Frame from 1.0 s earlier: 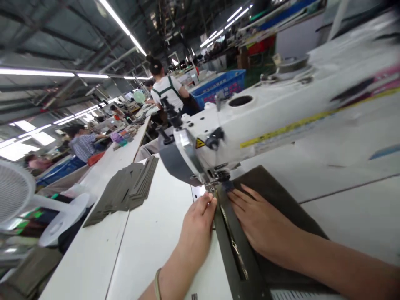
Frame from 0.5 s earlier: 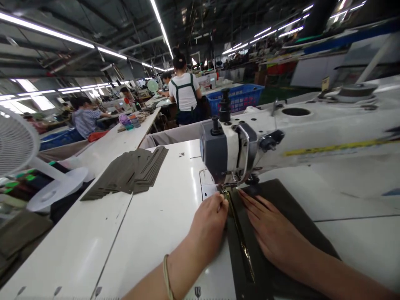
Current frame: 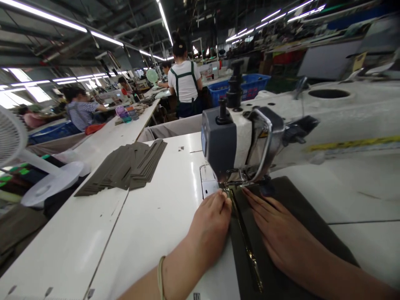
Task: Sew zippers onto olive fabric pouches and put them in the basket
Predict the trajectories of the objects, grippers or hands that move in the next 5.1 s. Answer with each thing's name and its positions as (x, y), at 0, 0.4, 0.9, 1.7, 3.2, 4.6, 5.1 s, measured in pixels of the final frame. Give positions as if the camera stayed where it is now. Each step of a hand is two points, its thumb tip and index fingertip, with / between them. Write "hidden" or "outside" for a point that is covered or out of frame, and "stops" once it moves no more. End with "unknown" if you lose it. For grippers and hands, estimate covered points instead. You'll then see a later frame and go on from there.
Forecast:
olive fabric pouch with zipper: (281, 242) (283, 244) (281, 242) (281, 230) (276, 205) (266, 198) (268, 196)
left hand: (230, 210)/(235, 203) (229, 210)/(234, 202) (230, 208)/(233, 206) (228, 227)/(238, 219) (235, 214)/(238, 209) (232, 210)/(237, 208) (227, 215)/(237, 204)
right hand: (256, 224)/(233, 201) (257, 225)/(234, 201) (253, 223)/(234, 203) (270, 258)/(255, 244) (262, 247)/(244, 239) (245, 190)/(245, 194) (245, 188)/(242, 190)

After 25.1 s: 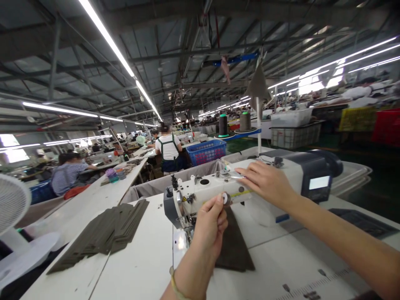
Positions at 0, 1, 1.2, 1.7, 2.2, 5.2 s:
pink-handled thread snips: (244, 178) (257, 192) (257, 192) (257, 192) (257, 192) hidden
round metal bobbin: (224, 198) (209, 281) outside outside outside hidden
metal bobbin case: hidden (192, 293) outside outside outside hidden
left hand: (227, 197)/(228, 198) (208, 278)/(214, 270) outside/(202, 297) outside outside unknown
right hand: (241, 177)/(237, 170) (225, 246)/(214, 226) outside outside outside unknown

